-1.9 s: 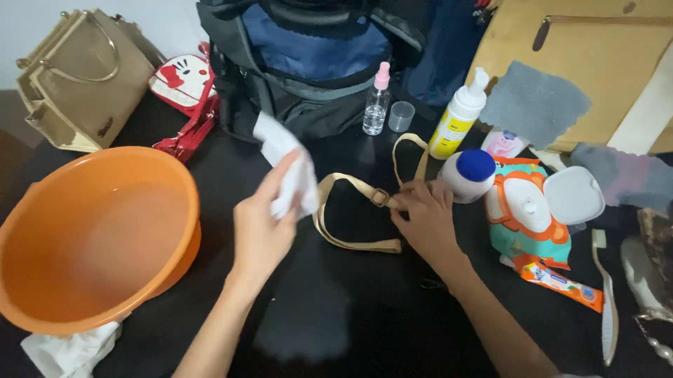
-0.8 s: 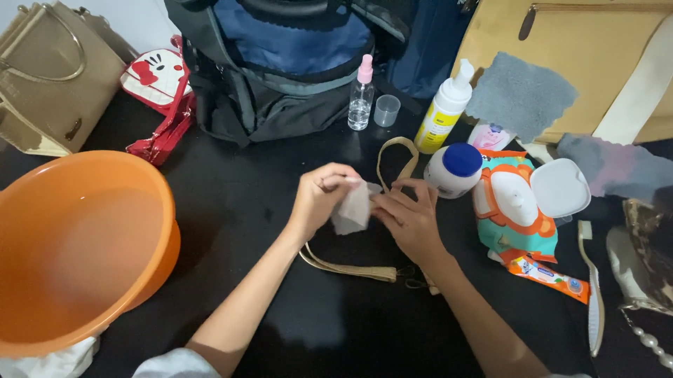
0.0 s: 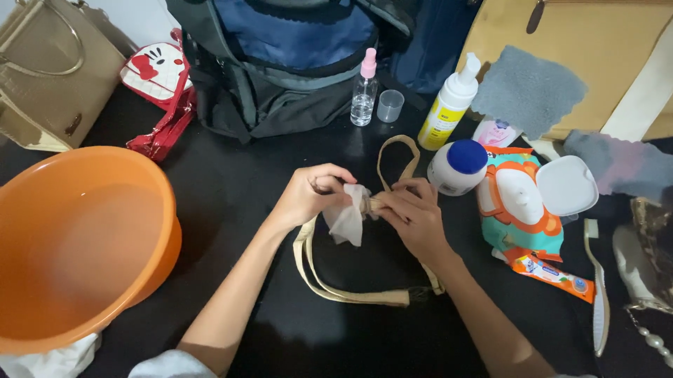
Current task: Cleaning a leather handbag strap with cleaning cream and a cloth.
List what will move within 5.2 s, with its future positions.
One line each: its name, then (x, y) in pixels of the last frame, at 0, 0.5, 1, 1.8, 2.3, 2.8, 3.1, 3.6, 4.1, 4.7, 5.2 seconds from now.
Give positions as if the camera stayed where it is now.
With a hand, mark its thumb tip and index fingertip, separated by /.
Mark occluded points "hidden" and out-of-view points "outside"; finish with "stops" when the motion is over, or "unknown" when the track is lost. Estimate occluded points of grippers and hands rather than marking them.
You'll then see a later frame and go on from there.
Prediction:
white wet wipe: (347, 214) (318, 176) (331, 180) (333, 211) (344, 221) (362, 245) (349, 229) (358, 227) (355, 226) (351, 225) (341, 232)
beige handbag strap: (370, 205) (362, 203) (361, 208) (372, 213) (378, 195) (395, 227) (385, 215) (391, 217) (383, 220) stops
left hand: (351, 201)/(355, 178) (290, 150)/(318, 141) (315, 190)/(330, 149) (351, 206)/(360, 191) (359, 203)/(357, 179) (360, 224)/(364, 203) (354, 210)/(347, 196) (362, 213)/(364, 203) (360, 220)/(365, 208) (355, 216)/(362, 199) (342, 220)/(355, 199)
right hand: (377, 201)/(376, 191) (376, 209)/(377, 193) (373, 217)/(374, 203) (366, 224)/(372, 200) (387, 253)/(393, 234) (375, 229)/(377, 232) (395, 232)/(414, 227) (388, 230)/(392, 201) (382, 234)/(381, 208) (374, 230)/(377, 206) (375, 241)/(380, 208)

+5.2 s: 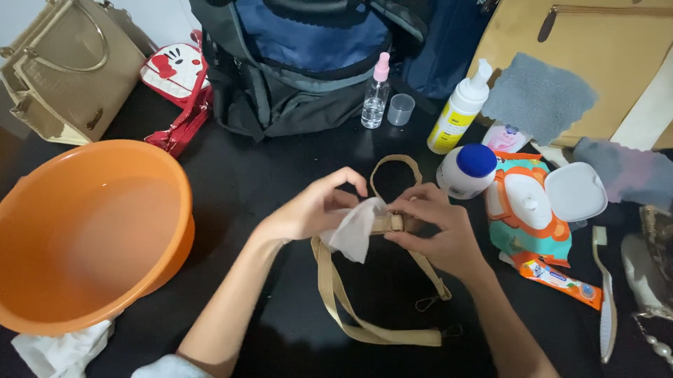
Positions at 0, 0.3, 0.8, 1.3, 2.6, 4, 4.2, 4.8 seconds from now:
white wet wipe: (354, 229) (326, 227) (279, 179) (237, 189) (313, 150) (395, 241) (403, 241) (379, 248)
beige handbag strap: (393, 223) (391, 218) (405, 168) (423, 180) (400, 222) (421, 230) (422, 228) (412, 226)
left hand: (356, 217)/(370, 197) (334, 210)/(341, 206) (293, 156)/(293, 176) (239, 172)/(242, 189) (264, 147)/(273, 151) (394, 227)/(397, 216) (398, 230)/(401, 221) (377, 237)/(385, 224)
right hand: (388, 239)/(393, 207) (401, 230)/(407, 200) (458, 184)/(480, 152) (582, 194)/(602, 170) (448, 230)/(451, 199) (415, 244)/(409, 210) (414, 242)/(414, 209) (431, 237)/(432, 205)

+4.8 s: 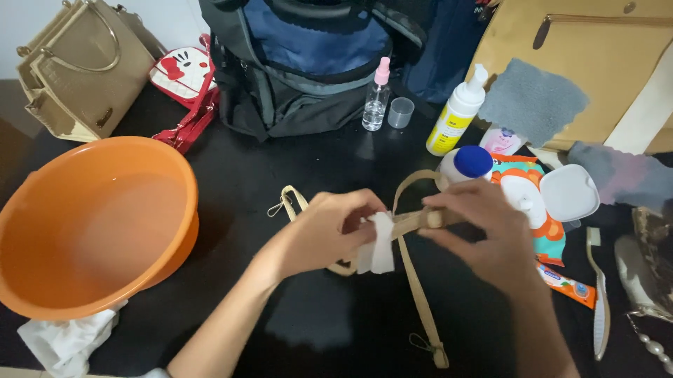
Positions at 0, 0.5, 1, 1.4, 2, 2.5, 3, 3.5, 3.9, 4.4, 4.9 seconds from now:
white wet wipe: (377, 243) (381, 218) (410, 235) (401, 227) (402, 235) (383, 255) (394, 253) (335, 269) (277, 271) (274, 259) (288, 243)
beige handbag strap: (410, 222) (412, 213) (405, 260) (404, 257) (407, 264) (404, 221) (409, 216) (406, 220) (406, 217) (401, 218) (403, 241)
left hand: (376, 232)/(384, 219) (368, 217)/(375, 205) (405, 229)/(399, 215) (397, 225)/(392, 205) (393, 228)/(390, 192) (380, 244)/(380, 232) (391, 240)/(378, 227) (340, 264)/(312, 256) (284, 263)/(257, 256) (265, 256)/(256, 253) (280, 242)/(279, 237)
right hand: (428, 233)/(429, 201) (429, 204)/(431, 198) (403, 203)/(413, 197) (395, 204)/(405, 206) (400, 199)/(409, 208) (413, 189)/(422, 205) (411, 193)/(418, 207) (494, 152)/(484, 182) (551, 145)/(536, 186) (531, 158)/(519, 197) (490, 207)/(510, 236)

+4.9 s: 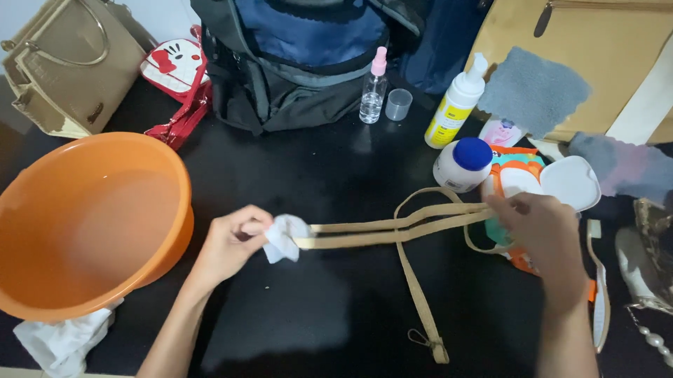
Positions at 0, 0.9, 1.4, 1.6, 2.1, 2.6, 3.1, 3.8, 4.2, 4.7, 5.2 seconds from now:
white wet wipe: (284, 236) (251, 214) (287, 225) (294, 224) (273, 224) (303, 244) (294, 246) (293, 225) (292, 228) (283, 234) (292, 235)
beige handbag strap: (401, 233) (400, 241) (412, 226) (414, 227) (416, 226) (412, 224) (410, 220) (413, 218) (418, 219) (412, 219) (397, 220)
left hand: (275, 235)/(275, 230) (239, 216)/(233, 215) (278, 231)/(264, 222) (299, 238)/(285, 214) (277, 218)/(254, 203) (293, 232)/(294, 216) (297, 234)/(299, 221) (267, 217)/(286, 201) (261, 209)/(286, 206) (278, 220)/(271, 222) (287, 230)/(283, 226)
right hand: (489, 197)/(509, 226) (307, 246)/(315, 237) (334, 230)/(325, 219) (334, 232)/(327, 217) (336, 221)/(332, 213) (329, 233)/(323, 219) (330, 239)/(318, 230) (339, 225)/(329, 219) (341, 221)/(334, 213) (315, 206)/(303, 199) (398, 179)/(385, 161)

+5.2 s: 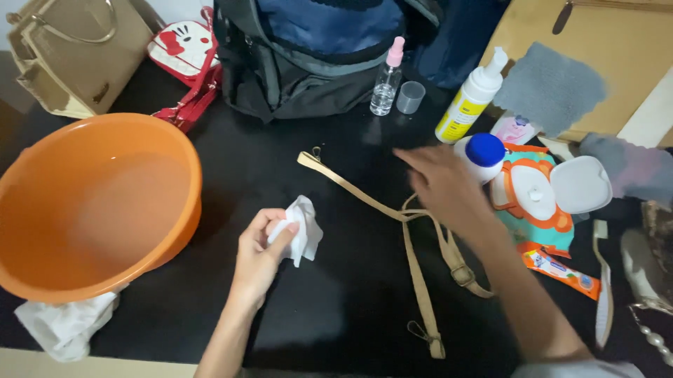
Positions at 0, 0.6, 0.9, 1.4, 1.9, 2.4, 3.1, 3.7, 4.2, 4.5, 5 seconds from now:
white wet wipe: (300, 229) (303, 227) (294, 196) (270, 201) (331, 198) (373, 247) (341, 270) (361, 277) (365, 277) (378, 262) (380, 264)
beige handbag strap: (406, 217) (420, 227) (427, 235) (400, 246) (405, 259) (410, 223) (384, 250) (397, 250) (400, 257) (402, 254) (401, 259)
left hand: (295, 224)/(291, 219) (293, 219)/(294, 219) (272, 202)/(279, 199) (246, 201)/(249, 198) (323, 205)/(328, 197) (369, 205)/(386, 227) (369, 249)/(368, 236) (396, 260)/(387, 239) (389, 271)/(382, 248) (391, 258)/(381, 250) (392, 274)/(377, 250)
right hand: (409, 176)/(396, 157) (531, 67)/(541, 63) (453, 142)/(433, 81) (468, 233)/(453, 195) (455, 249)/(444, 233) (415, 240)/(407, 208) (396, 275)/(385, 222) (397, 283)/(385, 227) (397, 283)/(392, 236) stops

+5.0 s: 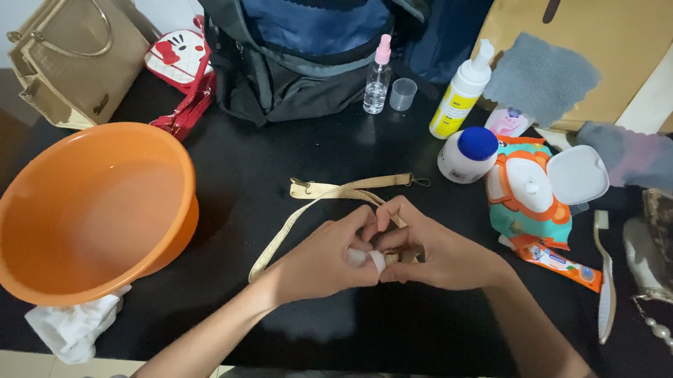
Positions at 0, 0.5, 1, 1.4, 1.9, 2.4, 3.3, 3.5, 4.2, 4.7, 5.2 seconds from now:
white wet wipe: (368, 260) (363, 287) (326, 275) (287, 257) (342, 269) (278, 229) (293, 189) (286, 180) (359, 231) (352, 235) (338, 264)
beige handbag strap: (390, 255) (395, 254) (386, 238) (377, 225) (390, 246) (403, 207) (425, 212) (421, 216) (445, 213) stops
left hand: (380, 270)/(365, 247) (390, 267)/(373, 247) (342, 252)/(328, 245) (302, 238)/(290, 238) (346, 244)/(332, 247) (285, 204)/(266, 209) (274, 170)/(268, 155) (274, 174)/(275, 148) (341, 215)/(340, 181) (343, 234)/(336, 181) (312, 253)/(309, 239)
right hand: (381, 277)/(379, 232) (381, 282)/(373, 233) (436, 243)/(435, 209) (461, 229)/(456, 211) (431, 254)/(423, 262) (482, 238)/(471, 225) (475, 230)/(482, 258) (452, 231)/(447, 242) (372, 275)/(389, 181) (396, 235)/(391, 199) (382, 254)/(369, 262)

